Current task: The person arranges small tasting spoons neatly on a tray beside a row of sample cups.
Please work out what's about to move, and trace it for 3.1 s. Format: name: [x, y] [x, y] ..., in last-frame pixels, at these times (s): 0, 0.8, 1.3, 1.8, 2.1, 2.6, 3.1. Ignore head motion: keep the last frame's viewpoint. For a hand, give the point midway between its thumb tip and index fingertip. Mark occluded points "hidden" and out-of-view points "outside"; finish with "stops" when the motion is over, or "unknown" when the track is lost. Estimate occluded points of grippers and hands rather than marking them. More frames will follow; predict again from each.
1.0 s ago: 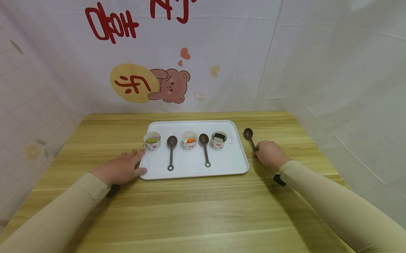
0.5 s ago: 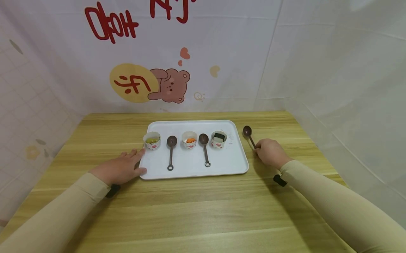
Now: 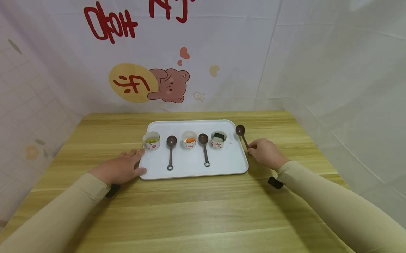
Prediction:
brown plastic tasting spoon: [244, 138] [236, 144] [234, 147] stops
right hand: [250, 151] [242, 157] [239, 160] stops

